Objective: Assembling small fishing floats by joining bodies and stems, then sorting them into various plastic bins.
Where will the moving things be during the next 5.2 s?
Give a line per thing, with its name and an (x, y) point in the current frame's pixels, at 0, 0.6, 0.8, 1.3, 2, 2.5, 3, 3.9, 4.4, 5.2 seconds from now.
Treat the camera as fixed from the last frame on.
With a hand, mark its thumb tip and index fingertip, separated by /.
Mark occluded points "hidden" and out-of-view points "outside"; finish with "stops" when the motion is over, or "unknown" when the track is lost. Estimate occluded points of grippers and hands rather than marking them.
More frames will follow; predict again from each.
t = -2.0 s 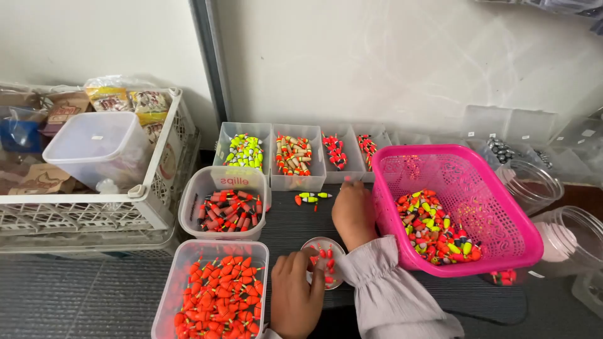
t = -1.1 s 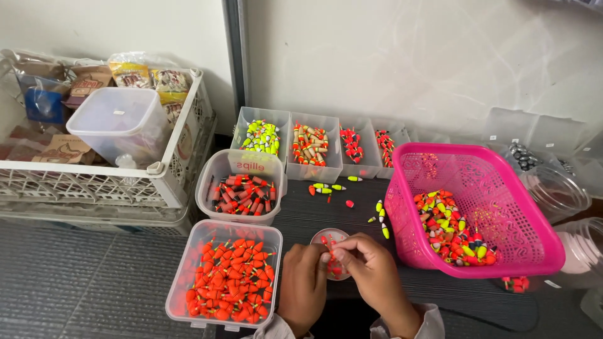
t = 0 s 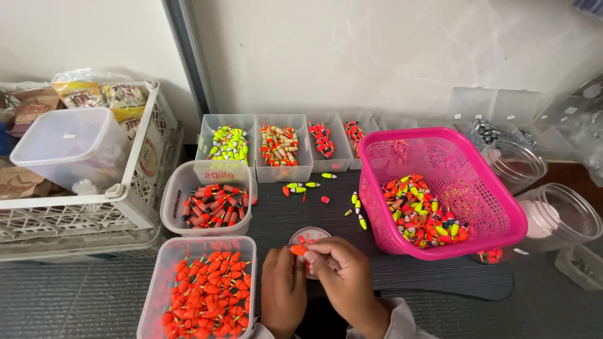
handful of mixed colorful floats: hidden hidden hidden (400, 213) (433, 170) (456, 161) (350, 121) (286, 212) (279, 211) (293, 205)
left hand: (301, 257)/(300, 267) (301, 258)/(302, 251) (300, 256)/(300, 251) (303, 255)/(302, 255) (303, 255)/(304, 255) (300, 257)/(300, 252) (300, 258)/(298, 251) (301, 259)/(297, 258) (303, 266)/(297, 241) (309, 261)/(301, 258)
right hand: (305, 257)/(305, 254) (413, 201)/(399, 180) (419, 245)/(380, 201) (398, 237)/(373, 199) (429, 185)/(413, 175) (443, 163)/(438, 151) (337, 116)/(342, 101) (272, 208)/(285, 190) (288, 196)/(279, 179) (304, 238)/(289, 213)

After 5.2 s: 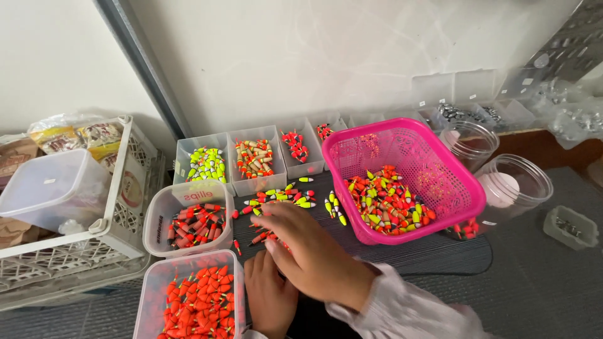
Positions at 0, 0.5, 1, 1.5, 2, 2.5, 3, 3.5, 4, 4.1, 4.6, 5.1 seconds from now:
handful of mixed colorful floats: hidden hidden hidden (395, 171) (407, 163) (404, 162) (353, 122) (274, 194) (272, 213) stops
left hand: (291, 264)/(284, 262) (303, 273)/(295, 253) (303, 265)/(293, 250) (301, 267)/(285, 248) (299, 267)/(287, 250) (299, 265)/(288, 250) (299, 266)/(289, 251) (293, 273)/(284, 261) (297, 273)/(285, 260) (297, 272)/(284, 259) (298, 266)/(289, 249) (293, 260)/(283, 242)
right hand: (270, 242)/(253, 222) (377, 227)/(344, 188) (361, 223)/(364, 221) (385, 188)/(381, 179) (388, 184)/(390, 169) (390, 181)/(391, 169) (326, 144)/(325, 128) (262, 212)/(253, 198) (243, 202)/(251, 195) (254, 195)/(258, 190) (292, 228)/(294, 224) (295, 229)/(300, 229)

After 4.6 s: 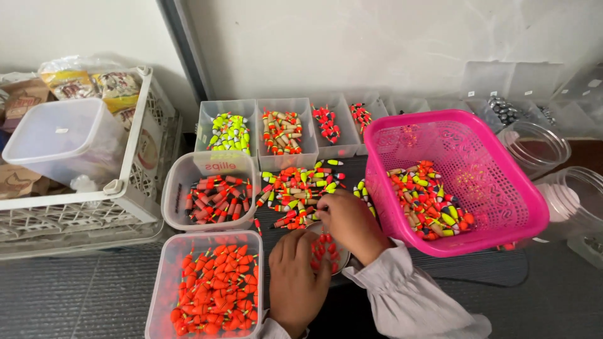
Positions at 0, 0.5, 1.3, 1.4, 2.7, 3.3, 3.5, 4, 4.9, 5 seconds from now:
left hand: (326, 257)/(318, 238) (322, 250)/(312, 229) (304, 251)/(312, 249) (308, 253)/(310, 251) (308, 253)/(301, 271) (309, 252)/(312, 259) (315, 258)/(316, 255) (311, 256)/(314, 248) (295, 247)/(290, 239) (294, 248)/(291, 239)
right hand: (318, 213)/(320, 209) (328, 218)/(335, 219) (331, 252)/(314, 246) (329, 249)/(316, 246) (296, 220)/(292, 213) (325, 251)/(311, 248) (327, 244)/(315, 242) (326, 243)/(317, 237) (302, 176)/(299, 175) (297, 208)/(298, 207)

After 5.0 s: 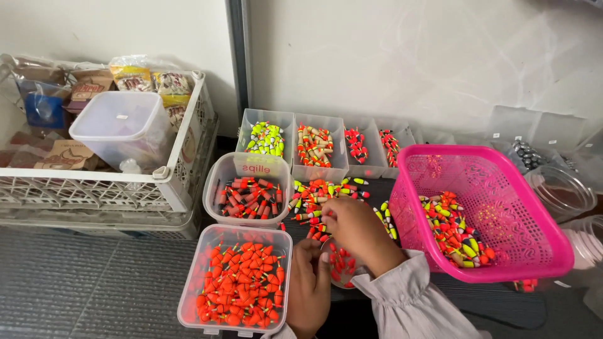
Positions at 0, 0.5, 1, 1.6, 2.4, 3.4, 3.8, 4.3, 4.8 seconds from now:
tan float with orange tip: hidden (329, 235) (340, 264) (347, 259) hidden hidden hidden hidden hidden
left hand: (322, 254)/(319, 246) (324, 254)/(321, 240) (345, 270)/(345, 260) (341, 261)/(339, 249) (330, 255)/(322, 245) (325, 255)/(325, 246) (327, 256)/(325, 243) (343, 261)/(337, 278) (340, 263)/(336, 280)
right hand: (326, 218)/(327, 218) (333, 229)/(334, 228) (350, 264)/(353, 264) (358, 263)/(360, 263) (342, 194)/(336, 184) (358, 250)/(355, 247) (338, 274)/(336, 268) (352, 267)/(350, 259) (352, 261)/(352, 267)

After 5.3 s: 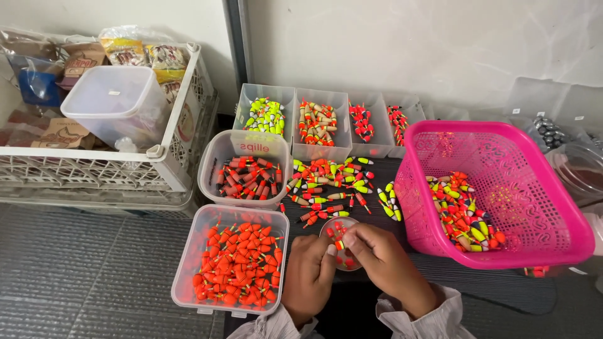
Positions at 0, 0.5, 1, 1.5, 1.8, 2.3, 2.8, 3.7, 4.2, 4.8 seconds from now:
tan float with orange tip: (339, 244) (327, 228) hidden hidden hidden hidden hidden hidden hidden hidden
tan float with orange tip: (337, 196) (337, 196) (337, 195) (335, 234) (338, 238) (340, 239) (334, 210) hidden hidden hidden
tan float with yellow band: hidden hidden hidden hidden hidden hidden hidden (335, 218) (338, 239) (340, 238)
left hand: (331, 246)/(326, 263) (323, 237)/(324, 251) (328, 237)/(329, 245) (326, 236)/(335, 234) (336, 244)/(338, 237) (337, 243)/(339, 238) (318, 234)/(317, 220) (321, 232)/(316, 213) (336, 243)/(340, 235) (331, 241)/(329, 233)
right hand: (346, 237)/(349, 250) (337, 223)/(334, 227) (346, 196)/(347, 190) (350, 238)/(350, 233) (351, 238)/(352, 241) (354, 238)/(352, 242) (351, 213)/(349, 215) (347, 227)/(348, 224) (350, 239)/(348, 236) (353, 239)/(354, 241)

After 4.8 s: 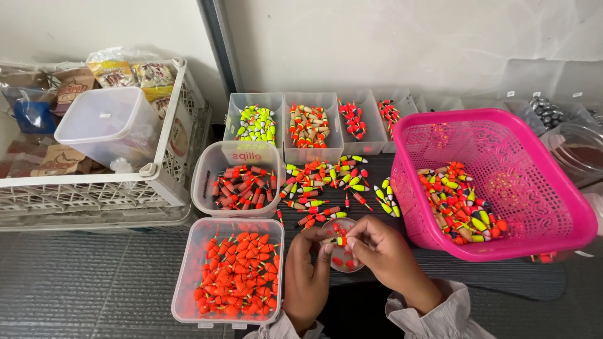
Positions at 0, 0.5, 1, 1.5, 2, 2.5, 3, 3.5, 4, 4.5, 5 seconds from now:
slim float with red tip: hidden hidden hidden hidden hidden hidden hidden (331, 203) (325, 232) (337, 244) (329, 245)
left hand: (326, 245)/(324, 237) (318, 240)/(310, 223) (321, 240)/(323, 240) (321, 239)/(324, 234) (334, 244)/(335, 260) (330, 246)/(329, 263) (324, 242)/(326, 261) (329, 241)/(327, 245) (320, 238)/(323, 239) (329, 241)/(327, 259) (321, 240)/(324, 255)
right hand: (349, 241)/(351, 243) (329, 175)/(324, 176) (322, 188)/(322, 187) (326, 196)/(328, 190) (340, 234)/(341, 237) (337, 237)/(346, 254) (332, 228)/(338, 236) (343, 195)/(335, 193) (332, 235)/(332, 231) (343, 246)/(338, 241) (336, 245)/(338, 244)

